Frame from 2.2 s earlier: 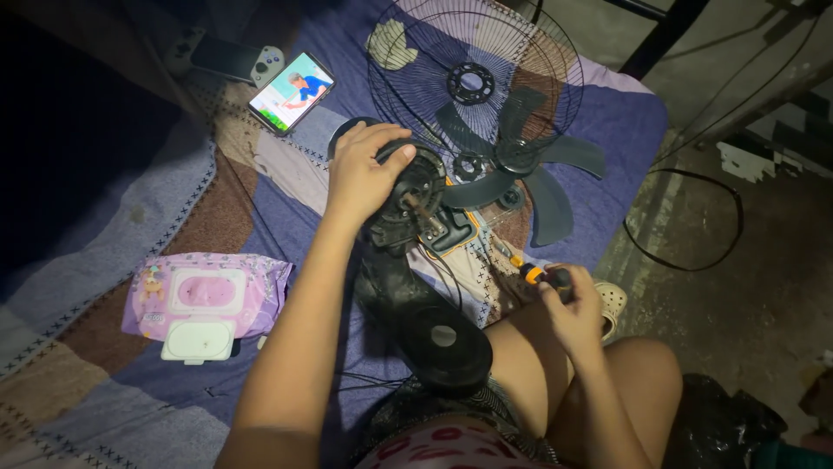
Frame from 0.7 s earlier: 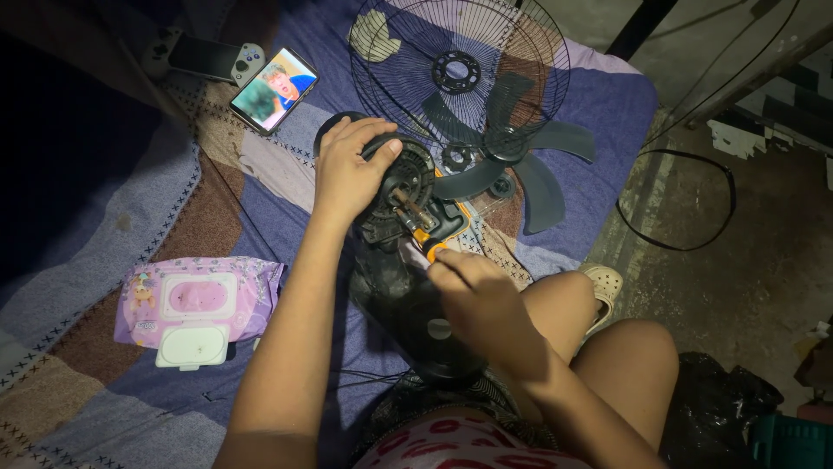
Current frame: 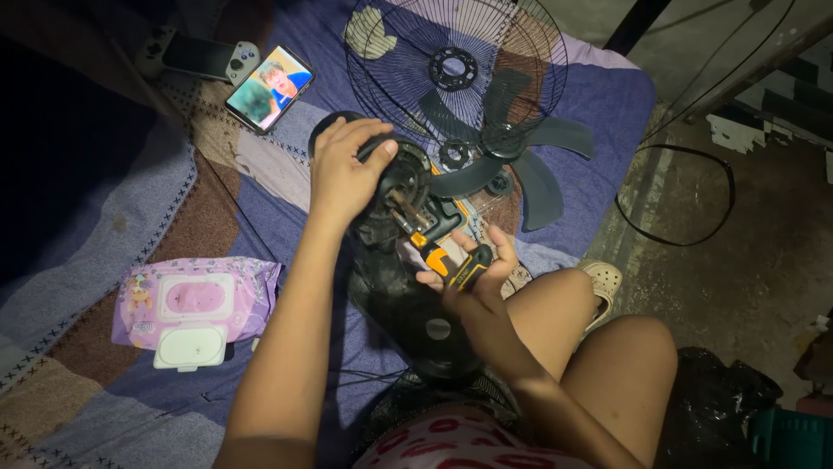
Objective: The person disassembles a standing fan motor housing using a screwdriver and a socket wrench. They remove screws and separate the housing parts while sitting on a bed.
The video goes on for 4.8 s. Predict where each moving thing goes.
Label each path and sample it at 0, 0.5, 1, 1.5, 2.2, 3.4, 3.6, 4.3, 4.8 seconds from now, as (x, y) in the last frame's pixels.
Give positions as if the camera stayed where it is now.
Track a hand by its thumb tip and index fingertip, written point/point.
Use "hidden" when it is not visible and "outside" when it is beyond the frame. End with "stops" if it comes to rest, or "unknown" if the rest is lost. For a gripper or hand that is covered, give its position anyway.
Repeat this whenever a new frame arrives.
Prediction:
orange and black T-handle screwdriver: (440, 261) (433, 264) (447, 254) (436, 267) (440, 257) (439, 263) (443, 261) (456, 255) (436, 267)
right hand: (451, 293)/(491, 228) (454, 308)/(461, 268) (458, 280)/(485, 229) (449, 301)/(449, 277) (452, 300)/(462, 252) (455, 291)/(451, 281) (459, 293)/(501, 239) (479, 270)/(497, 245) (458, 291)/(439, 292)

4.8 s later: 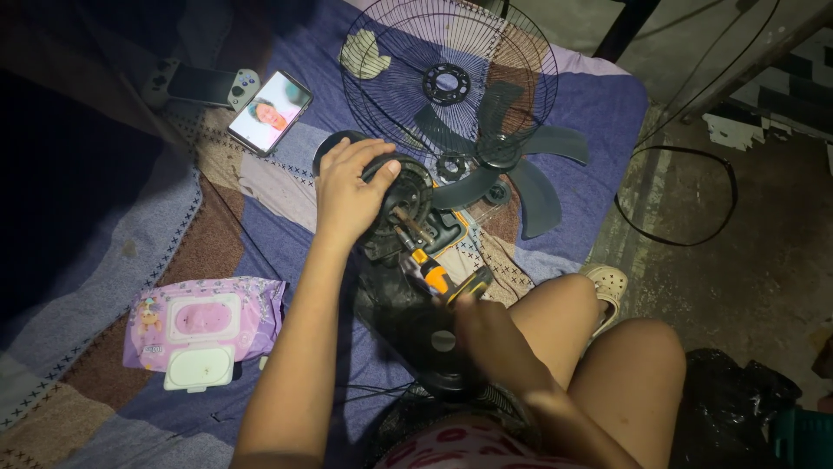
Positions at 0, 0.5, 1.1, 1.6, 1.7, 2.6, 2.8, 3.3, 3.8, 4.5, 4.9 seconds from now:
orange and black T-handle screwdriver: (436, 278) (447, 269) (437, 274) (425, 285) (422, 291) (439, 269) (441, 279) (430, 278) (420, 285) (449, 264) (448, 265)
left hand: (397, 166)/(389, 149) (398, 169)/(391, 151) (396, 167)/(388, 149) (399, 170)/(392, 151) (399, 170)/(392, 151) (398, 167)/(391, 150) (398, 168)/(390, 151) (397, 168)/(389, 150) (397, 168)/(390, 149) (408, 197)/(388, 150) (391, 234)/(379, 148)
right hand: (458, 301)/(440, 302) (467, 295)/(516, 242) (468, 283)/(455, 323) (440, 343)/(438, 270) (431, 350)/(427, 279) (456, 314)/(459, 275) (447, 306)/(485, 249) (455, 313)/(449, 281) (445, 335)/(456, 293) (463, 278)/(463, 265) (487, 266)/(451, 273)

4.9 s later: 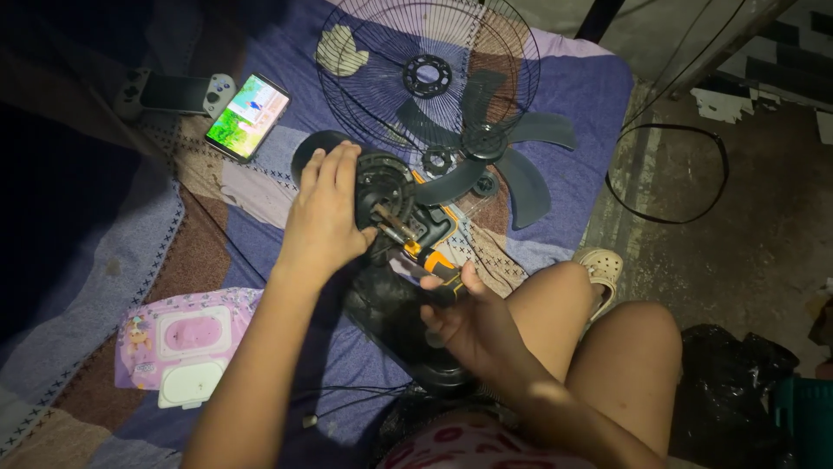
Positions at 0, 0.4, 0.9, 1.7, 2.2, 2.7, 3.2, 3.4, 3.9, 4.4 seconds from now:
orange and black T-handle screwdriver: (435, 263) (414, 268) (425, 266) (424, 273) (426, 267) (425, 268) (420, 272) (430, 273) (425, 279) (421, 274)
right hand: (474, 261)/(439, 271) (449, 280)/(428, 273) (428, 297)/(431, 252) (449, 280)/(420, 282) (444, 308)/(412, 263) (441, 308)/(412, 262) (437, 273)/(422, 268) (460, 261)/(416, 263) (444, 317)/(420, 271) (438, 322)/(411, 267)

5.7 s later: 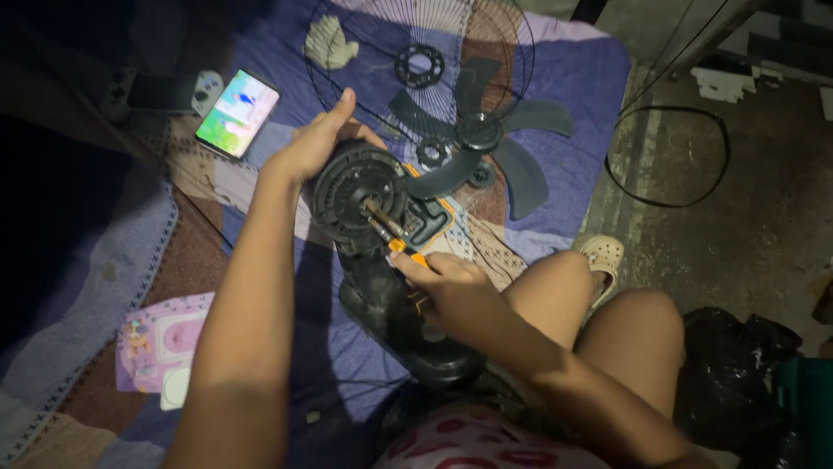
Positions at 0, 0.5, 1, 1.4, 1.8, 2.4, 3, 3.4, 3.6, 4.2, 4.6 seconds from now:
orange and black T-handle screwdriver: (414, 259) (421, 257) (430, 262) (424, 263) (420, 258) (409, 259) (414, 256) (420, 262) (422, 255) (426, 256) (433, 255)
left hand: (348, 94)/(376, 150) (355, 92)/(379, 150) (368, 98)/(384, 150) (367, 101)/(381, 151) (347, 85)/(373, 140) (366, 96)/(381, 143) (363, 98)/(381, 146) stops
right hand: (428, 301)/(396, 263) (426, 259)/(415, 243) (466, 254)/(434, 263) (432, 304)/(437, 278) (440, 298)/(443, 257) (415, 313)/(435, 237) (432, 312)/(420, 280) (442, 291)/(442, 252) (443, 299)/(447, 247) (439, 307)/(456, 235) (471, 270)/(459, 260)

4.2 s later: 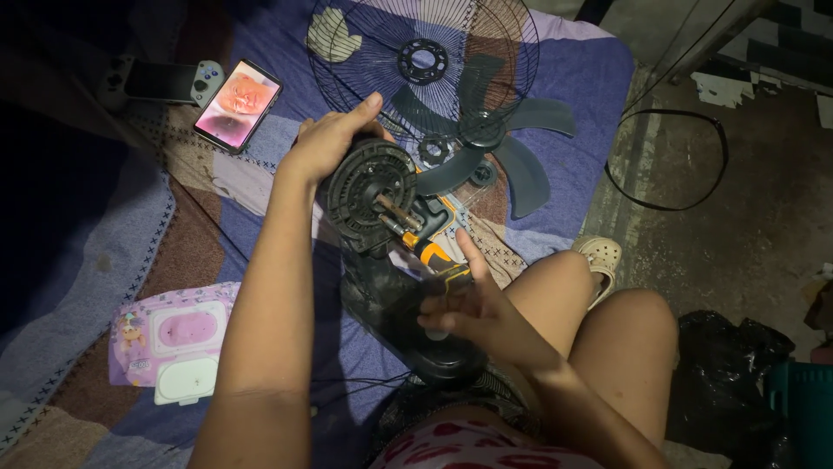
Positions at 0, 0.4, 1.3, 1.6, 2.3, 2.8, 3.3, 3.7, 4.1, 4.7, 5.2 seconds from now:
black fan motor and stand body: (376, 264) (377, 264) (377, 265) (379, 264) (379, 264) (381, 263) (381, 262) (379, 277) (334, 278) (363, 286) (359, 289)
orange and black T-handle screwdriver: (432, 255) (437, 255) (435, 262) (430, 262) (430, 261) (456, 259) (437, 259) (500, 248) (504, 258) stops
orange socket and bit case: (431, 212) (431, 212) (431, 212) (431, 212) (431, 212) (431, 212) (431, 212) (431, 212) (422, 197) (488, 149) (481, 131)
left hand: (374, 98)/(388, 144) (375, 100)/(388, 146) (377, 101)/(386, 148) (379, 102)/(388, 148) (378, 102)/(388, 145) (384, 102)/(391, 143) (388, 110)/(390, 147) (336, 153)/(350, 159) (212, 216)/(247, 208) (294, 175)/(314, 180) (295, 175)/(313, 179)
right hand: (445, 307)/(462, 235) (476, 271)/(463, 260) (461, 278)/(426, 285) (439, 304)/(476, 250) (467, 269)/(442, 276) (463, 294)/(465, 267) (437, 287)/(432, 268) (486, 271)/(487, 257) (421, 254)/(428, 202) (546, 157)/(511, 140) (543, 169)/(508, 137)

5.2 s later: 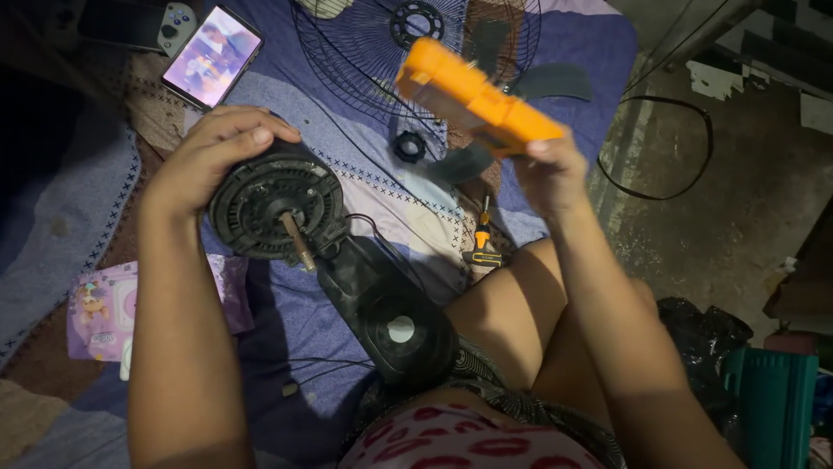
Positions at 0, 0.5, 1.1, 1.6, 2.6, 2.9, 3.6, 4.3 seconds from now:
black fan motor and stand body: (341, 263) (346, 258) (363, 238) (375, 231) (351, 252) (342, 251) (328, 244) (354, 246)
orange socket and bit case: (479, 100) (359, 146) (383, 177) stops
dark five-blade fan propeller: (501, 85) (501, 85) (526, 89) (522, 67) (488, 91) stops
small dark blade cap: (481, 145) (481, 145) (481, 145) (481, 145) (459, 161) (461, 156) (451, 156) (450, 179)
left hand: (273, 136)/(293, 142) (282, 138)/(303, 142) (298, 131)/(318, 131) (313, 135)/(331, 136) (308, 111)/(325, 122) (280, 140)/(300, 139) (234, 152)/(261, 147) (273, 148)/(297, 146)
right hand: (540, 147)/(505, 108) (385, 188)/(387, 148) (482, 166)/(481, 147) (525, 125)/(507, 105) (475, 165)/(474, 149) (478, 168)/(472, 138) (468, 174)/(475, 164) (449, 199)/(442, 178)

